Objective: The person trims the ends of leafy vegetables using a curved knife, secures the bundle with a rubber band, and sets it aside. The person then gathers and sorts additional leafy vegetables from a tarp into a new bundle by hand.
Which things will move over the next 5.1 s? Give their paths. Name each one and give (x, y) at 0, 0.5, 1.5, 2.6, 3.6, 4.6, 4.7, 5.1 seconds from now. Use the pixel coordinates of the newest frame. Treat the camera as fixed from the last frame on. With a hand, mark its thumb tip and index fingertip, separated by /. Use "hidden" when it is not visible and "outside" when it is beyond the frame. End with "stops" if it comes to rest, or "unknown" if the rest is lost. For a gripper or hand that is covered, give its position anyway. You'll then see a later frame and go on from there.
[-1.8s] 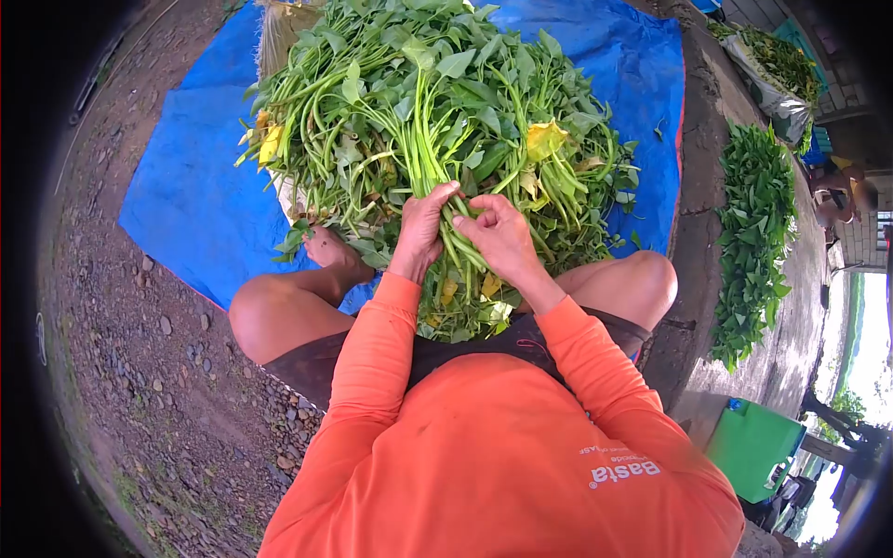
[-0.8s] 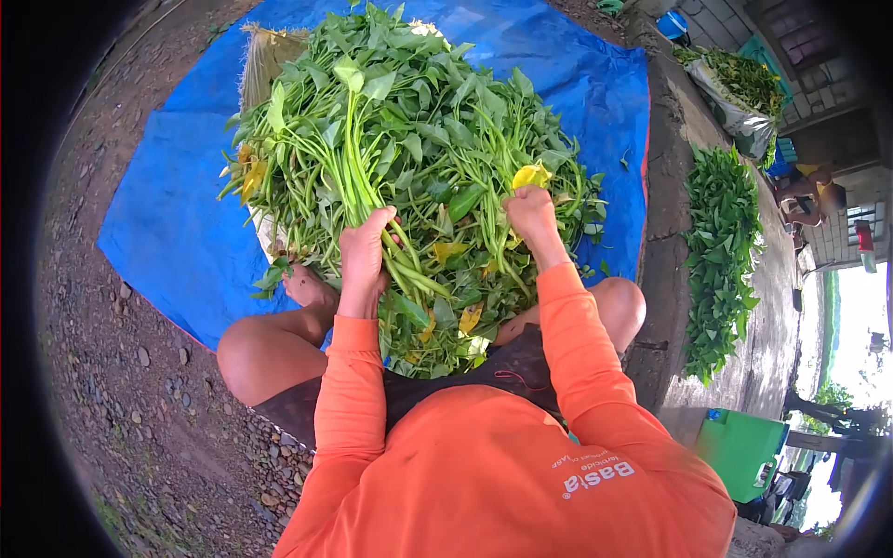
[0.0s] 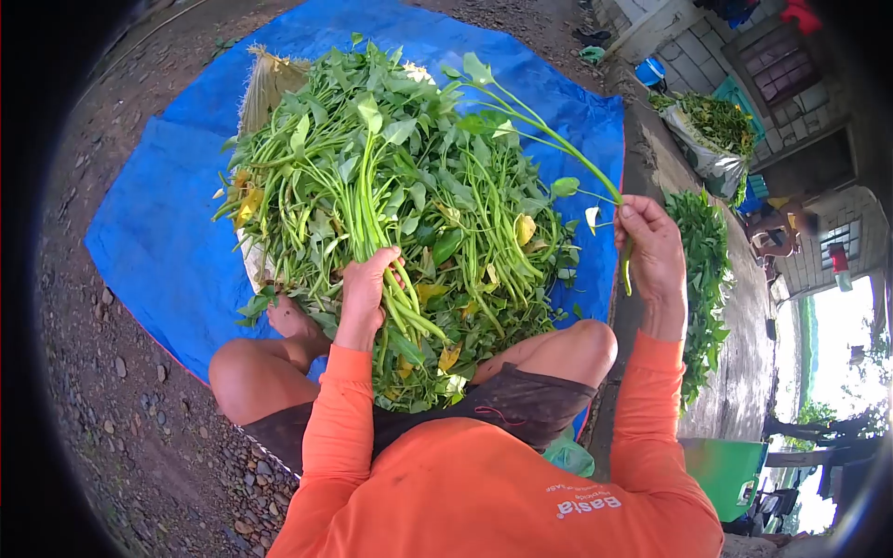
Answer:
bunch of water spinach: (363, 216) (385, 233) (383, 253) (393, 237) (375, 233) (358, 207) (357, 207) (367, 212)
water spinach stem: (575, 153) (437, 236) hidden hidden hidden hidden hidden hidden
water spinach stem: hidden hidden hidden hidden hidden (503, 211) (519, 209) (579, 169)
yellow leaf: hidden hidden hidden (396, 293) (428, 297) hidden hidden hidden
left hand: (393, 249)/(398, 257) (413, 262)/(417, 268) (414, 277)/(392, 278) (411, 289)/(413, 293) (400, 261)/(397, 270) (390, 242)/(384, 257) (387, 244)/(383, 259) (401, 246)/(396, 258)
right hand: (623, 207)/(618, 203) (456, 284)/(459, 272) (413, 312)/(410, 299) (409, 264)/(412, 268) (419, 309)/(416, 301) (512, 230)/(517, 234) (523, 221)/(525, 226) (593, 209)/(582, 196)

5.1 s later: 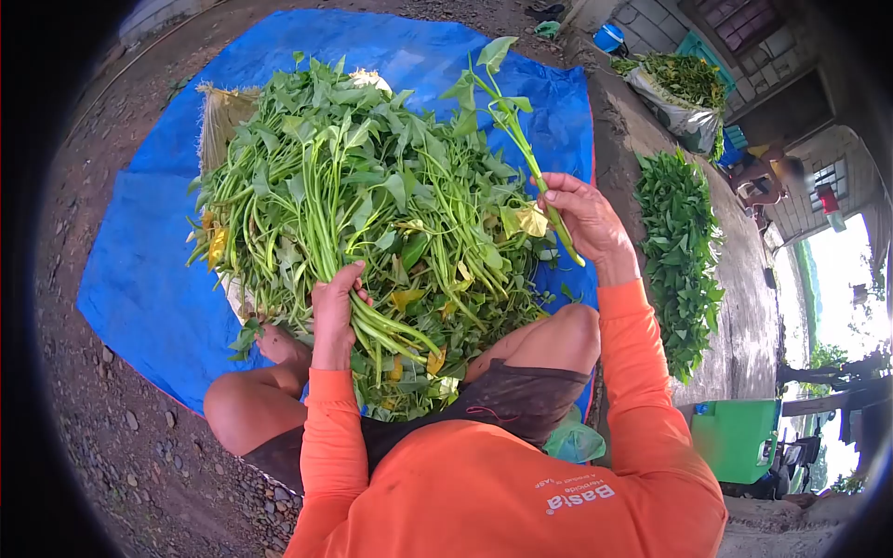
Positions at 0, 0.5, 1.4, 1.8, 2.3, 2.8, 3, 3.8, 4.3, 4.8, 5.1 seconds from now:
bunch of water spinach: (321, 234) (329, 240) (357, 266) (361, 263) (359, 258) (304, 223) (332, 217) (287, 202) (347, 209) (293, 220) (328, 226)
water spinach stem: (527, 151) (484, 179) hidden hidden hidden hidden hidden hidden hidden hidden hidden
yellow leaf: hidden hidden hidden hidden hidden (364, 264) (389, 273) (474, 361) hidden hidden hidden
left hand: (359, 262)/(357, 275) (368, 271)/(366, 286) (382, 281)/(379, 286) (387, 280)/(389, 291) (390, 286)/(392, 292) (335, 242)/(333, 247) (359, 239)/(358, 253) (292, 227)/(309, 236) (357, 231)/(356, 245) (319, 234)/(319, 245) (362, 252)/(353, 261)
right hand: (548, 190)/(536, 179) (501, 204)/(498, 210) (397, 304)/(394, 306) (395, 312)/(394, 309) (387, 319)/(389, 316) (467, 340)/(468, 333) (421, 324)/(424, 317) (463, 400)/(461, 390) (410, 316)/(398, 296) (448, 358)/(442, 347) (418, 261)/(419, 249)

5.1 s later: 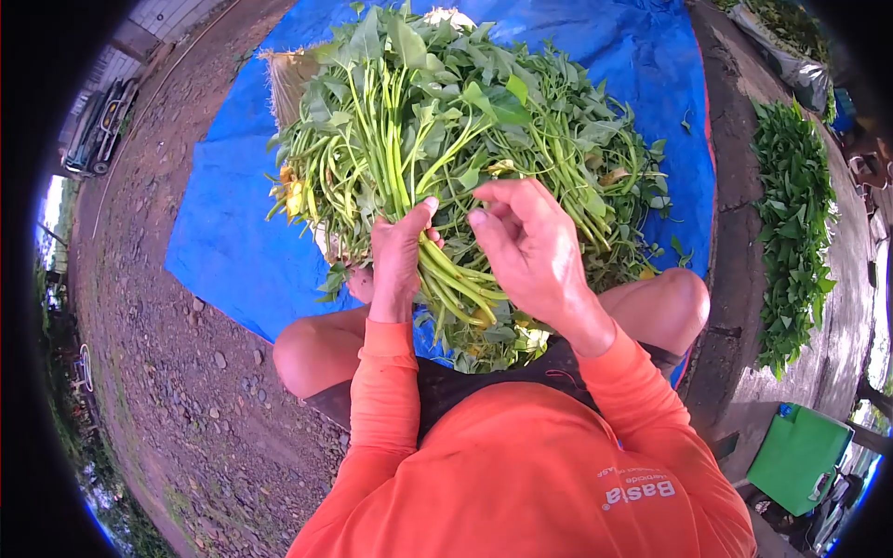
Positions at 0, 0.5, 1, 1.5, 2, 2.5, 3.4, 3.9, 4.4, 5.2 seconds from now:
bunch of water spinach: (393, 174) (411, 182) (399, 186) (351, 186) (363, 178) (389, 185) (423, 197) (385, 190) (392, 194) (360, 185)
water spinach stem: hidden hidden hidden hidden (581, 117) (568, 81) hidden hidden hidden hidden
left hand: (432, 200)/(425, 210) (451, 215)/(446, 217) (411, 201)/(426, 215) (374, 194)/(385, 212) (393, 194)/(405, 214) (416, 201)/(425, 216) (450, 214)/(460, 220) (406, 204)/(414, 216) (408, 210)/(416, 222) (389, 196)/(394, 208)
right hand: (482, 217)/(486, 202) (450, 171)/(445, 164) (452, 246)/(442, 239) (564, 207)/(565, 197) (574, 103)/(572, 104) (622, 93)/(615, 109) (464, 245)/(465, 246) (559, 265)/(562, 258) (483, 302)/(477, 284) (564, 197)/(565, 197)

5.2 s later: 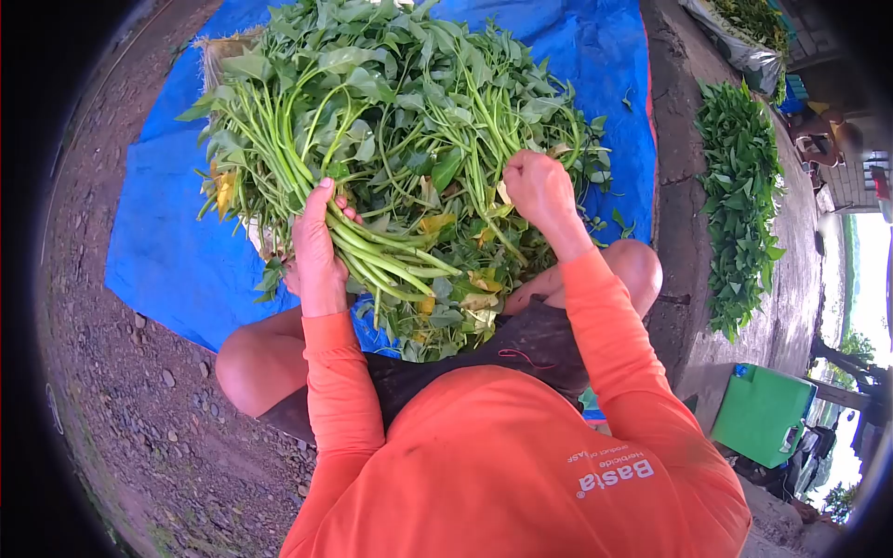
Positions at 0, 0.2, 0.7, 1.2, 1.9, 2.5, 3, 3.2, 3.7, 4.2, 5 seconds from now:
bunch of water spinach: (293, 170) (311, 170) (323, 165) (370, 186) (394, 191) (350, 177) (358, 178) (370, 182) (378, 196) (313, 184) (280, 176)
water spinach stem: hidden (489, 124) (528, 64) (398, 189) hidden hidden hidden hidden hidden hidden hidden
water spinach stem: hidden hidden hidden hidden hidden (509, 113) (530, 67) (431, 124) hidden hidden hidden
left hand: (324, 180)/(330, 193) (347, 185)/(351, 196) (362, 183)/(366, 195) (395, 204)/(403, 210) (428, 234)/(416, 228) (397, 210)/(398, 220) (399, 207)/(399, 226) (406, 204)/(408, 229) (412, 212)/(412, 221) (350, 199)/(352, 198) (317, 184)/(319, 191)
right hand: (508, 172)/(509, 172) (501, 141)/(507, 144) (555, 109)/(544, 104) (446, 249)/(439, 250) (405, 155)/(415, 158) (511, 132)/(516, 123) (557, 134)/(549, 113) (471, 198)/(463, 179) (434, 262)/(428, 240) (496, 292)/(495, 288) (493, 338)/(487, 333)

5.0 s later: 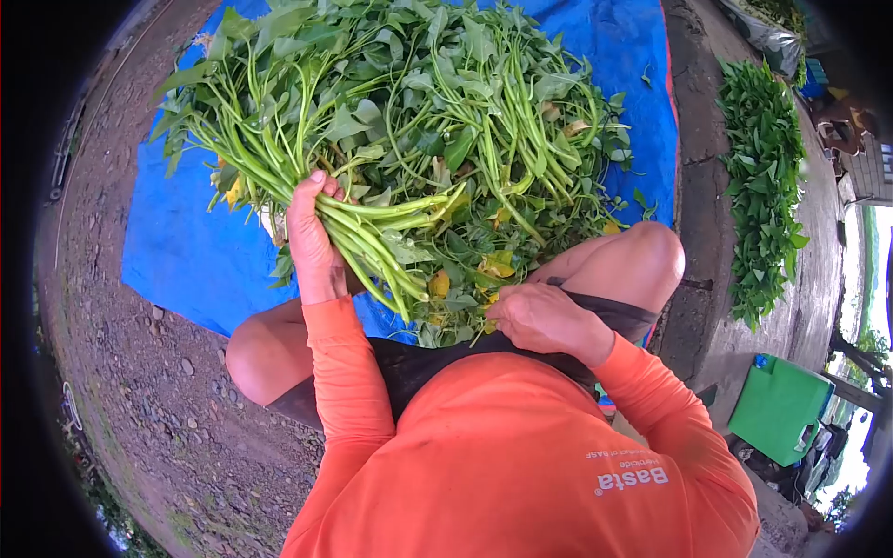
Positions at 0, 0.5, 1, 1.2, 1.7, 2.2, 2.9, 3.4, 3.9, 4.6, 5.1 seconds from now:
bunch of water spinach: (279, 165) (321, 153) (333, 152) (346, 154) (388, 178) (383, 184) (350, 163) (358, 158) (367, 169) (382, 184) (352, 165)
water spinach stem: hidden (520, 98) (562, 45) (513, 50) hidden hidden hidden hidden hidden hidden hidden
water spinach stem: hidden hidden hidden hidden hidden hidden (521, 76) (589, 31) (516, 50) hidden hidden
left hand: (317, 171)/(320, 177) (359, 174)/(365, 188) (377, 175)/(380, 191) (391, 179)/(393, 193) (406, 193)/(425, 198) (421, 219)/(421, 228) (392, 196)/(391, 206) (400, 194)/(400, 203) (406, 196)/(411, 205) (422, 206)/(414, 197) (394, 193)/(389, 186)
right hand: (506, 324)/(500, 319) (530, 112)/(536, 115) (589, 88)/(581, 81) (538, 129)/(541, 104) (440, 236)/(441, 218) (417, 145)/(423, 147) (528, 89)/(535, 90) (629, 67)/(618, 56) (540, 120)/(539, 103) (435, 240)/(441, 241) (528, 99)/(527, 103)

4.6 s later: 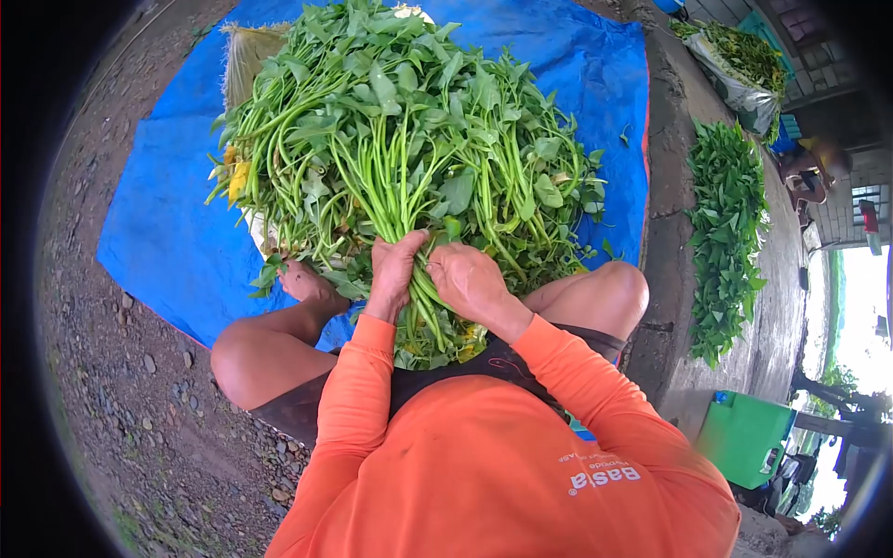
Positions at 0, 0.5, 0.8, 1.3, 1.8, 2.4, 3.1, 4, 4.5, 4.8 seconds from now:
bunch of water spinach: (391, 206) (369, 184) (370, 180) (369, 183) (362, 183) (371, 197) (381, 202) (323, 164) (300, 175) (284, 170)
water spinach stem: hidden hidden hidden (520, 168) (560, 172) (408, 186) hidden hidden hidden hidden
left hand: (424, 233)/(414, 224) (403, 216)/(397, 210) (404, 210)/(396, 208) (402, 209)/(399, 215) (397, 205)/(395, 213) (399, 209)/(409, 221) (413, 221)/(415, 222) (368, 184)/(362, 177) (341, 194)/(340, 183) (324, 185)/(319, 179)
right hand: (435, 263)/(439, 266) (523, 149)/(522, 152) (533, 153)/(530, 157) (524, 186)/(529, 176) (580, 181)/(569, 175) (466, 259)/(462, 246) (442, 275)/(438, 279) (441, 296)/(438, 283) (421, 309)/(434, 304) (497, 225)/(495, 221)

